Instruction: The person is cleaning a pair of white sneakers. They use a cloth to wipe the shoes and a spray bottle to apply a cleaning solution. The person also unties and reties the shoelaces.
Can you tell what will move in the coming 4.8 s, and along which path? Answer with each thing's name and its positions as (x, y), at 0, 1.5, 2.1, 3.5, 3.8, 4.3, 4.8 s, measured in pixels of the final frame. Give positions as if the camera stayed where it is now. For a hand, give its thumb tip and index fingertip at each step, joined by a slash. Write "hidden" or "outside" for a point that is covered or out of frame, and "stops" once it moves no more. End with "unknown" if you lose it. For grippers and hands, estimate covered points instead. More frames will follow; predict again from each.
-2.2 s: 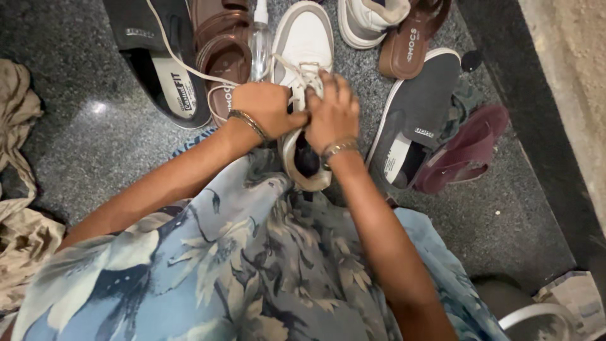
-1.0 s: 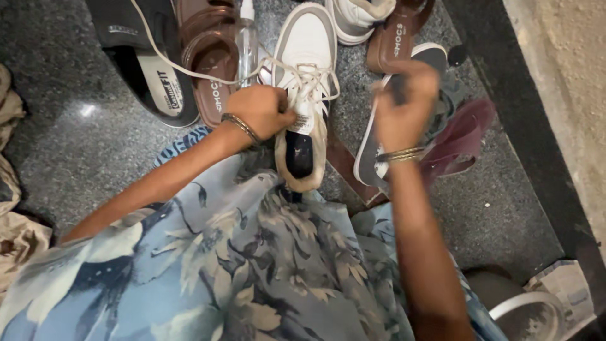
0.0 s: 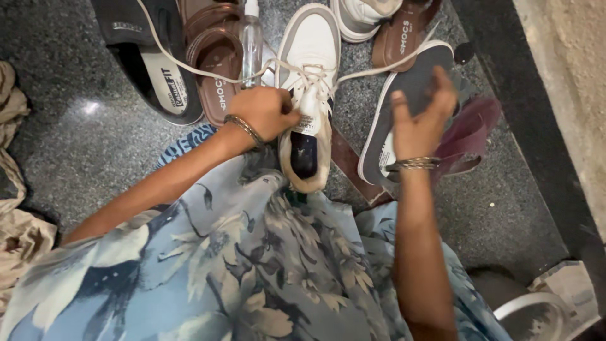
left hand: (298, 117)/(285, 113) (315, 92)/(317, 90) (306, 45)/(309, 40) (321, 86)/(324, 77) (319, 66)/(321, 55) (318, 74)/(314, 72) (318, 87)/(344, 74)
right hand: (396, 96)/(429, 76) (348, 142)/(354, 116) (321, 136)/(335, 101) (328, 127)/(333, 99) (329, 128)/(334, 95) (329, 128)/(334, 97) (321, 129)/(330, 102)

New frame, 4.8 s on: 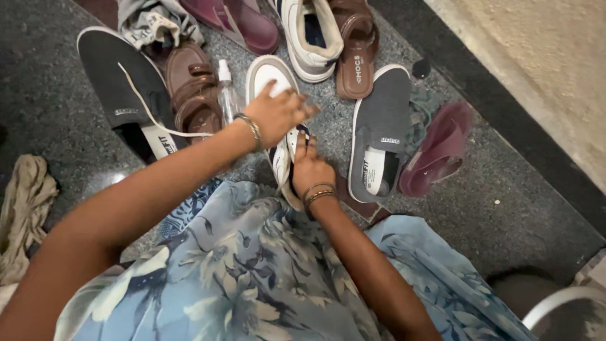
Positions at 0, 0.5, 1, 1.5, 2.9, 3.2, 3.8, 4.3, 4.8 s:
left hand: (289, 123)/(309, 109) (258, 65)/(262, 53) (284, 129)/(282, 128) (178, 49)/(159, 31) (263, 127)/(257, 110) (267, 124)/(281, 92) (285, 152)/(254, 107) (284, 146)/(267, 112) (269, 139)/(265, 118)
right hand: (302, 159)/(305, 133) (303, 163)/(304, 135) (301, 162)/(303, 134) (301, 167)/(305, 137) (520, 158)/(493, 160) (374, 177)/(368, 168) (283, 133)/(282, 129) (295, 121)/(293, 112) (281, 148)/(293, 118)

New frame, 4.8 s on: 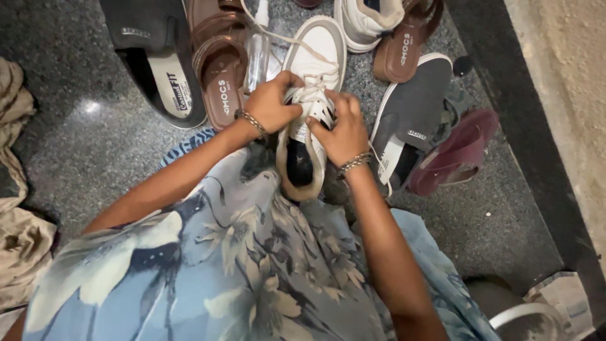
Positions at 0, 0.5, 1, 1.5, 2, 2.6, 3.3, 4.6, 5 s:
clear spray bottle: (258, 49) (258, 49) (258, 49) (258, 49) (258, 49) (258, 49) (258, 49) (258, 49) (256, 32)
green patterned cloth: (451, 114) (451, 114) (451, 114) (451, 114) (451, 114) (451, 114) hidden (304, 79) (342, 174)
grey sock with white cuff: hidden hidden hidden hidden outside (377, 84) (415, 104) (389, 67) (389, 67)
grey sock with dark cuff: hidden hidden hidden hidden outside (349, 76) outside outside outside
left hand: (297, 107)/(296, 83) (299, 111)/(298, 81) (306, 107)/(312, 95) outside outside (331, 65)/(353, 55) outside (263, 103)/(259, 71) (258, 73)/(260, 42)
right hand: (308, 121)/(329, 90) (327, 126)/(332, 129) (354, 136)/(346, 122) (360, 112)/(360, 101) (369, 131)/(373, 122) (366, 112)/(382, 77) (452, 114)/(450, 107) (294, 126)/(316, 90) (350, 159)/(360, 140)

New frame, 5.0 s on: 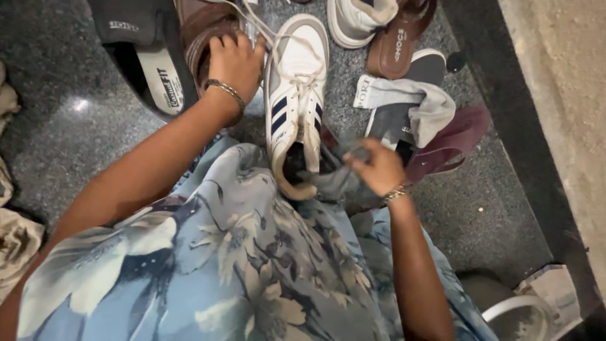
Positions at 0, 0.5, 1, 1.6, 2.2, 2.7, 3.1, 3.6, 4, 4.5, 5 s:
white sneaker with navy stripes: (296, 104) (296, 104) (296, 104) (296, 104) (296, 104) (296, 104) (296, 104) (299, 102) (297, 88) (277, 62) (277, 64)
clear spray bottle: (252, 33) (244, 60) (353, 104) (424, 101) (441, 21) (450, 14) (450, 37) (431, 105) (443, 113) (480, 22) outside
green patterned cloth: (339, 175) hidden hidden (345, 110) stops
left hand: (254, 74)/(256, 43) (249, 93)/(245, 55) (314, 156)/(317, 102) (237, 95)/(240, 60) (271, 60)/(292, 26) (240, 97)/(234, 87) (186, 75)/(176, 73) (298, 123)/(270, 76) (280, 108)/(275, 65) (246, 79)/(250, 43) (250, 82)/(252, 48)
right hand: (347, 160)/(357, 142) (316, 139)/(313, 125) (439, 58)/(370, 63) (391, 69)/(397, 94) outside outside (384, 10)/(424, 20) (375, 87)/(416, 94) (399, 89)/(431, 103) outside/(465, 22) outside

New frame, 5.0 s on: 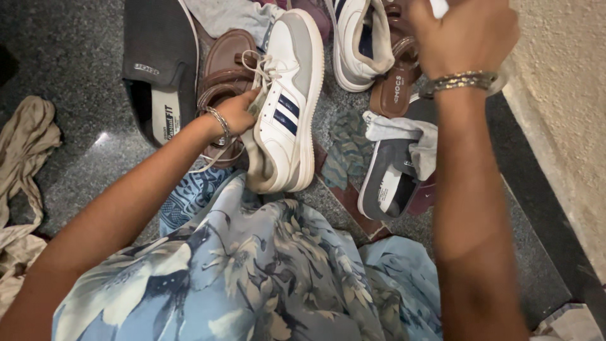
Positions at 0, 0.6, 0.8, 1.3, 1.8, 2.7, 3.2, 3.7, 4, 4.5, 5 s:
white sneaker with navy stripes: (284, 102) (285, 102) (283, 100) (293, 106) (290, 108) (403, 98) (359, 113) (371, 91) (377, 79) (389, 54) (391, 17)
clear spray bottle: (466, 43) (419, 138) (410, 166) (417, 180) (433, 189) outside (491, 172) (491, 203) (470, 203) (458, 208) (476, 215)
left hand: (259, 119)/(261, 89) (252, 118)/(257, 89) (252, 117)/(255, 89) (279, 130)/(285, 95) (283, 177)/(283, 169) outside/(470, 19) (393, 31)/(383, 34) (396, 22)/(390, 23) (391, 16)/(391, 12) outside outside
right hand: outside/(445, 8) (384, 109)/(404, 125) (376, 138)/(395, 151) (398, 152)/(401, 163) (429, 159)/(414, 177) outside/(590, 157) outside/(519, 123) (547, 174)/(475, 177) (518, 169)/(468, 174) (494, 178)/(452, 186) (530, 182)/(488, 193)

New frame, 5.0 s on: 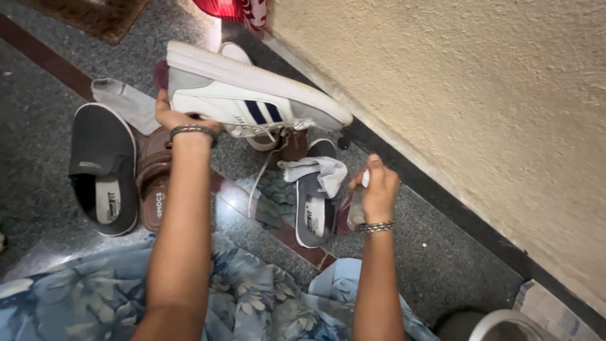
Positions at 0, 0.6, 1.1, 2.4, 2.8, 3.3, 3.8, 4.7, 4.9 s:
white sneaker with navy stripes: (254, 93) (259, 144) (251, 137) (246, 123) (254, 127) (281, 140) (284, 132) (284, 148) (284, 147)
clear spray bottle: (362, 201) (334, 206) (305, 214) (351, 189) hidden hidden hidden hidden hidden
green patterned cloth: (276, 199) (276, 199) (276, 199) (276, 199) (276, 205) (301, 96) (295, 150) (287, 145) (287, 177)
left hand: (161, 90)/(184, 70) (169, 95)/(200, 86) (165, 100)/(198, 90) (201, 84)/(214, 78) (227, 91)/(237, 92) (271, 115)/(284, 118) (253, 110)/(273, 113) (254, 115)/(275, 119) (252, 113)/(278, 121)
right hand: (375, 157)/(360, 179) (341, 166)/(326, 191) (308, 174)/(297, 199) (304, 193)/(305, 188) (298, 200)/(295, 195) (289, 128)/(293, 102) (269, 177)/(278, 153) (259, 162)/(271, 136) (254, 187)/(270, 162)

